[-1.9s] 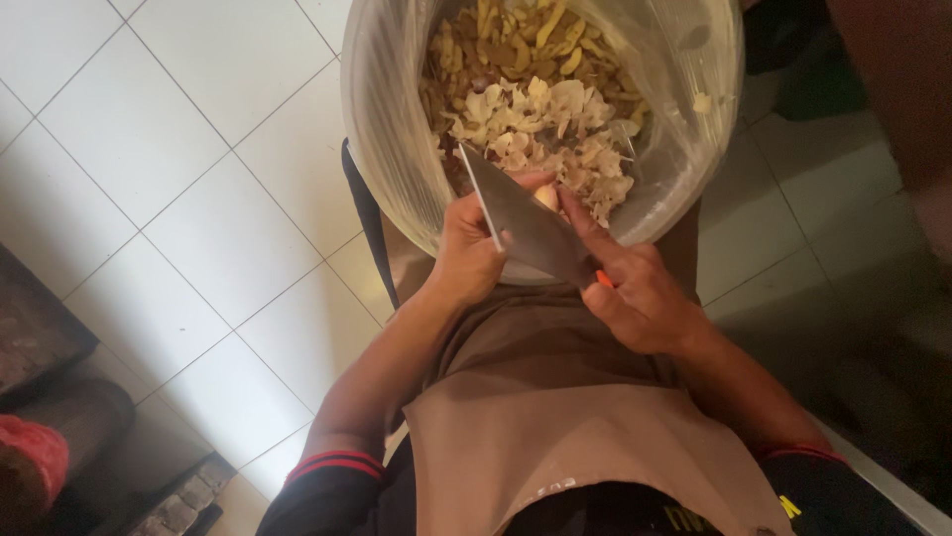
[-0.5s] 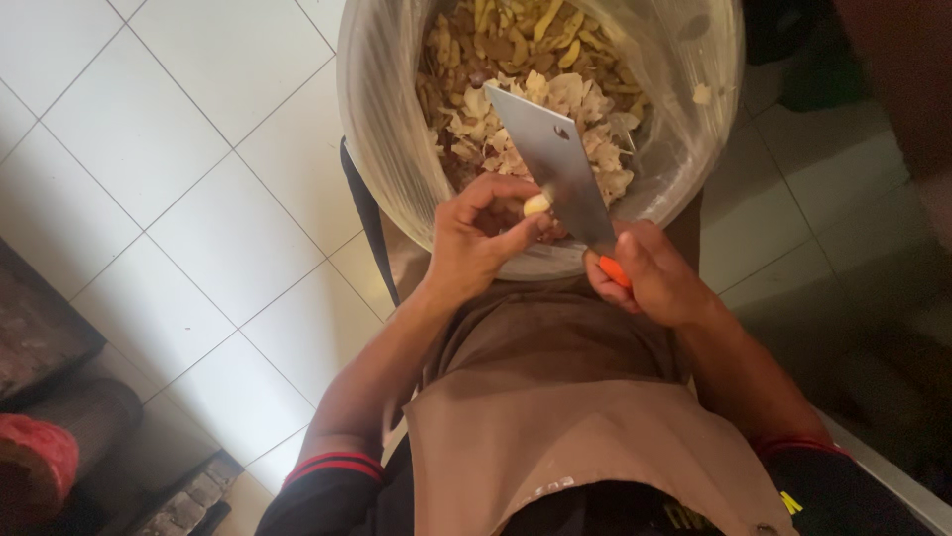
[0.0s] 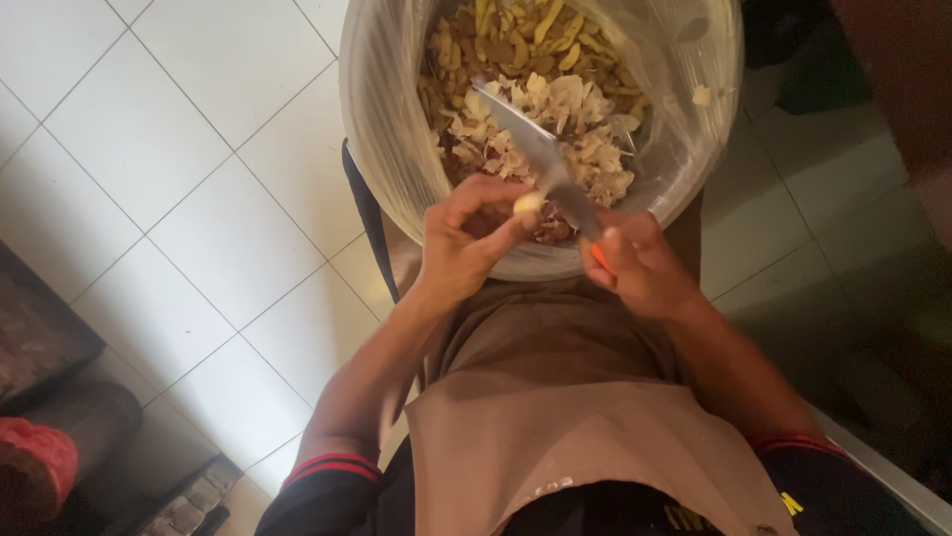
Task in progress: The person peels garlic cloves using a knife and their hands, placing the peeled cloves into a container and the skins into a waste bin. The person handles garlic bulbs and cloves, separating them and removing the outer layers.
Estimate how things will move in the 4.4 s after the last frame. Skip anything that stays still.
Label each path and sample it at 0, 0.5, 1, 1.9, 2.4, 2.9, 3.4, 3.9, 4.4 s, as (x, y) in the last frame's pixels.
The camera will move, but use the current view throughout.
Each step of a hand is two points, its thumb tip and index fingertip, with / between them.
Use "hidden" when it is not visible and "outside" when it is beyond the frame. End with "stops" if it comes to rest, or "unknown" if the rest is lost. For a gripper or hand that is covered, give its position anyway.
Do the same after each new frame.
cleaver with orange handle: (550, 170) (568, 180) (559, 180) (567, 174) (577, 171) (576, 166) (566, 175) (579, 177) (552, 190)
left hand: (533, 229)/(533, 202) (534, 219)/(532, 189) (536, 223)/(530, 195) (518, 210)/(525, 173) (522, 228)/(530, 194) (518, 219)/(525, 178) (527, 223)/(532, 189) (516, 206)/(526, 179) (528, 219)/(541, 202)
right hand: (618, 221)/(596, 257) (638, 242)/(575, 266) (623, 238)/(564, 261) (630, 223)/(600, 287) (640, 206)/(608, 278) (640, 207)/(616, 290) (631, 216)/(600, 287) (640, 220)/(612, 290) (623, 232)/(599, 278)

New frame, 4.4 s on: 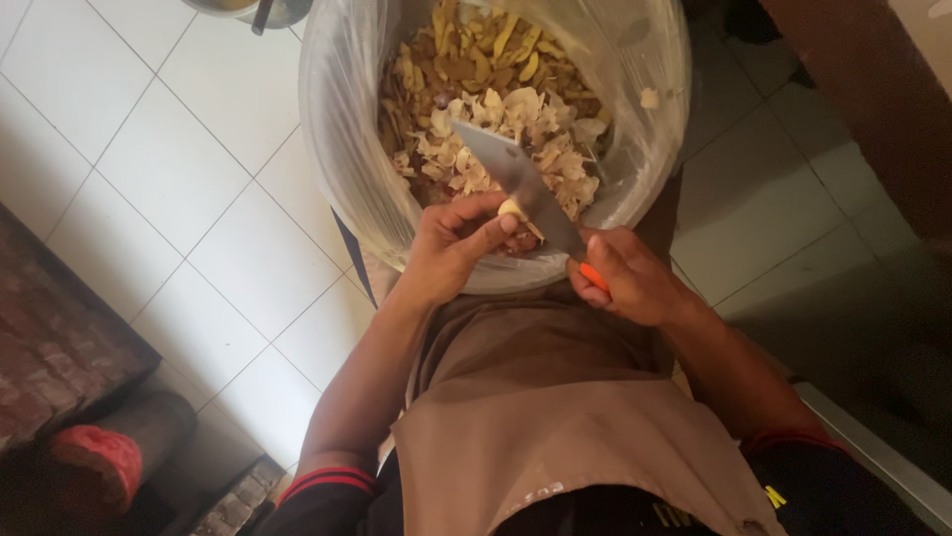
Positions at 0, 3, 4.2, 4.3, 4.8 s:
cleaver with orange handle: (528, 194) hidden (507, 184) (518, 171) (507, 190)
left hand: (508, 223)/(522, 205) outside (493, 221)/(498, 194) stops
right hand: (598, 232)/(585, 277) (561, 249)/(546, 258) (578, 249)/(568, 291) (585, 238)/(586, 291) (572, 270)/(527, 214)

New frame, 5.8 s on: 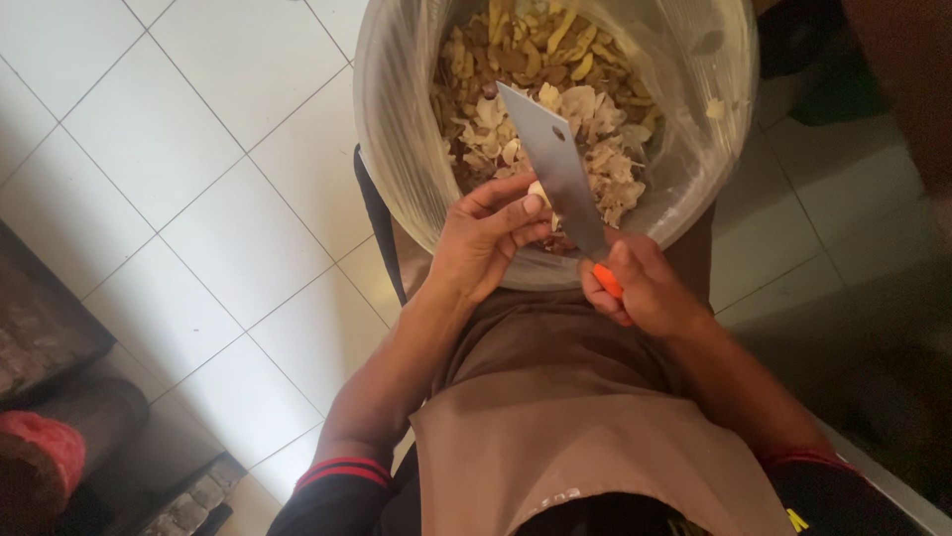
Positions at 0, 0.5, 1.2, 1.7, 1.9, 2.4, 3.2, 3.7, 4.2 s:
cleaver with orange handle: (561, 179) (564, 175) (598, 153) (574, 186) (582, 186) (562, 185) (581, 175) (579, 177) (600, 154)
left hand: (527, 202)/(534, 178) (537, 213)/(545, 183) (543, 231)/(542, 183) (536, 218)/(541, 180) (535, 219)/(543, 182) (546, 222)/(545, 183) stops
right hand: (628, 239)/(561, 233) (625, 238)/(595, 273) (650, 214)/(629, 277) (640, 244)/(593, 281) (649, 239)/(605, 284) (627, 252)/(581, 248) (645, 220)/(591, 262) (646, 220)/(583, 258) (652, 213)/(614, 273)

